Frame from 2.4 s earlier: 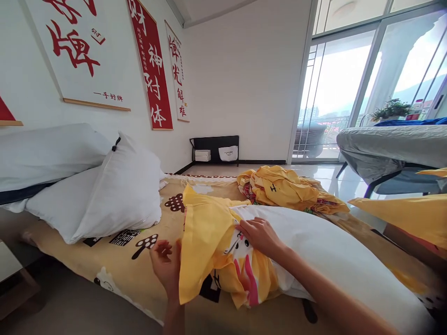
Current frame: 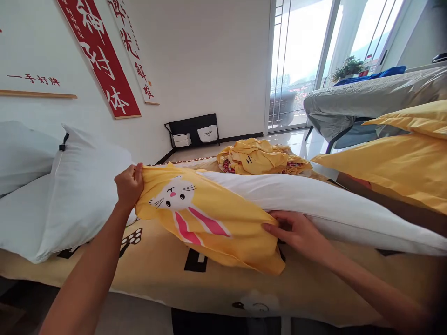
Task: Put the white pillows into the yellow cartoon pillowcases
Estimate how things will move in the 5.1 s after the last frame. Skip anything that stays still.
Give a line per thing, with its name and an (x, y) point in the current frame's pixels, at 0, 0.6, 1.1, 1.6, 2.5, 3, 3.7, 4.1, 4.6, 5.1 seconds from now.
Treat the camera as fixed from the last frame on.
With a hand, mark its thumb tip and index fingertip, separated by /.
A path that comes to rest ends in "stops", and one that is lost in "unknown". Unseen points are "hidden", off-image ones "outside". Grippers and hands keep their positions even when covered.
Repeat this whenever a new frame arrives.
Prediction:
yellow cartoon rabbit pillowcase: (204, 218) (178, 255) (177, 255) (184, 245) (184, 248) (178, 261) (159, 178) (172, 195) (174, 198) (169, 194)
white pillow with navy stripe: (314, 205) (314, 205) (314, 205) (314, 205) (314, 205) (280, 241) (274, 185) (252, 204) (264, 206) (268, 202)
left hand: (143, 165)/(138, 178) (150, 241)/(148, 250) (139, 224)/(131, 237) (150, 219)/(146, 231) (136, 231)/(136, 231) (141, 250)/(137, 264) (137, 210)/(136, 209) (152, 222)/(150, 219) (137, 180)/(141, 183) (114, 174)/(118, 179)
right hand: (259, 225)/(257, 230) (221, 263)/(227, 267) (204, 282)/(201, 292) (217, 252)/(218, 254) (227, 254)/(231, 262) (260, 191)/(263, 176) (278, 145)/(293, 137) (253, 197)/(255, 184) (244, 173)/(252, 174) (235, 180)/(213, 171)

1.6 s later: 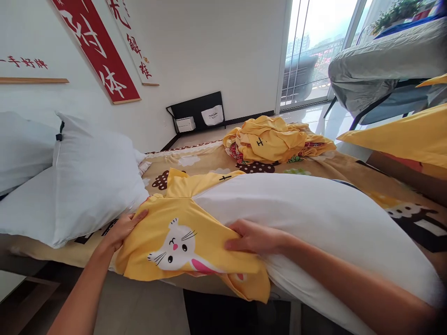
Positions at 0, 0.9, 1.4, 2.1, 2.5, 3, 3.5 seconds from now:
yellow cartoon rabbit pillowcase: (189, 238) (188, 242) (185, 250) (159, 167) (175, 184) (175, 188) (166, 187)
white pillow with navy stripe: (307, 223) (307, 223) (296, 234) (299, 174) (264, 194) (279, 200) (289, 199)
left hand: (151, 211)/(149, 222) (137, 224)/(138, 224) (146, 241)/(144, 254) (138, 202)/(137, 201) (156, 213)/(154, 209) (133, 170)/(139, 173) (101, 165)/(110, 171)
right hand: (224, 250)/(225, 250) (236, 252)/(241, 258) (273, 178)/(277, 160) (309, 116)/(329, 103) (268, 186)/(269, 170) (256, 158)/(266, 158) (245, 167)/(217, 157)

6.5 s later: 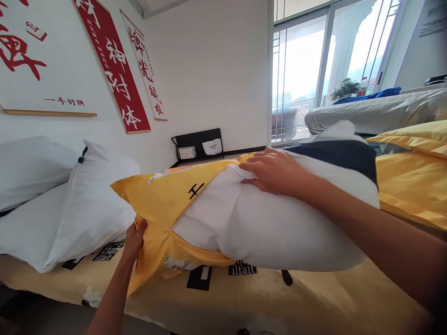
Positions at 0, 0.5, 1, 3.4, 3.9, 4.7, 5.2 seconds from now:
yellow cartoon rabbit pillowcase: (166, 205) (180, 235) (183, 209) hidden hidden (202, 200) (200, 202)
white pillow with navy stripe: (272, 214) (269, 233) (280, 231) hidden hidden (229, 256) (225, 277)
left hand: (148, 220)/(148, 221) (156, 210)/(156, 217) (165, 175)/(163, 182) unknown
right hand: (246, 178)/(245, 175) (238, 217)/(232, 216) (223, 277)/(222, 277) (296, 224)/(303, 229) (215, 258)/(210, 252) (222, 280)/(214, 275) (246, 198)/(243, 200)

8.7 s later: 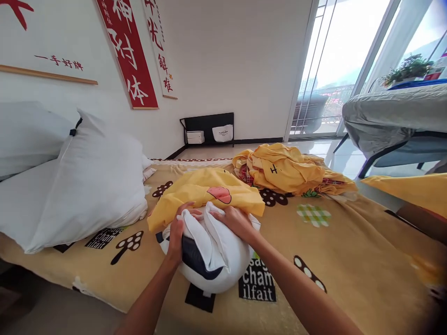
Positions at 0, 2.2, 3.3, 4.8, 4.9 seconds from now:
white pillow with navy stripe: (212, 247) (265, 273) (269, 292) (284, 295) (284, 289)
right hand: (211, 212)/(223, 222) (227, 244)/(242, 217) (261, 276)/(255, 247) (263, 226)/(257, 214) (256, 226)/(252, 226)

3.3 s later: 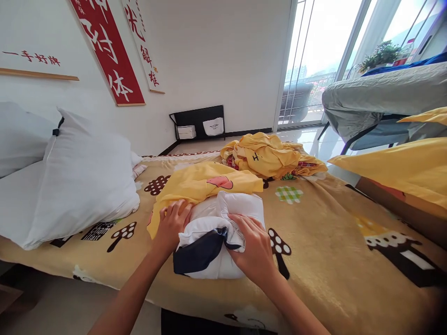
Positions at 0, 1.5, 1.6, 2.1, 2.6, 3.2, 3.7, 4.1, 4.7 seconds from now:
white pillow with navy stripe: (219, 237) (221, 235) (222, 233) (224, 239) (222, 234) (223, 234) (220, 230) stops
left hand: (189, 215)/(191, 205) (205, 200)/(204, 211) (213, 196)/(210, 207) (227, 196)/(223, 206) (225, 194)/(220, 201) (198, 202)/(201, 207) (190, 205)/(187, 192) (196, 193)/(195, 191) (197, 207)/(198, 204)
right hand: (230, 240)/(226, 219) (233, 202)/(231, 194) (228, 203)/(226, 205) (227, 195)/(228, 201) (210, 228)/(224, 196) (222, 216)/(220, 214) (223, 204)/(221, 207) (220, 198)/(222, 202) (210, 199)/(210, 201)

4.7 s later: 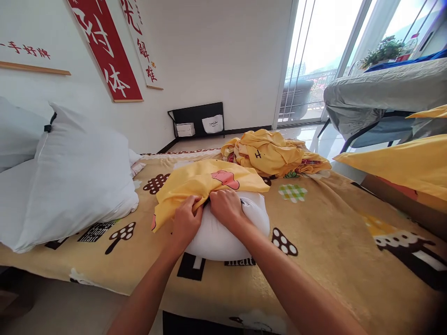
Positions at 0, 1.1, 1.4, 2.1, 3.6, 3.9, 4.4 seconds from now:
white pillow with navy stripe: (225, 228) (228, 225) (227, 221) (223, 213) (229, 214) (229, 218) (230, 219)
left hand: (200, 207)/(201, 204) (194, 224)/(190, 222) (188, 226)/(188, 221) (185, 221)/(183, 220) (196, 211)/(197, 212) (203, 212)/(198, 206) (197, 217)/(201, 213)
right hand: (214, 198)/(213, 201) (212, 196)/(210, 199) (210, 192)/(209, 196) (209, 184)/(210, 186) (217, 184)/(216, 188) (213, 195)/(212, 195) (236, 222)/(226, 196)

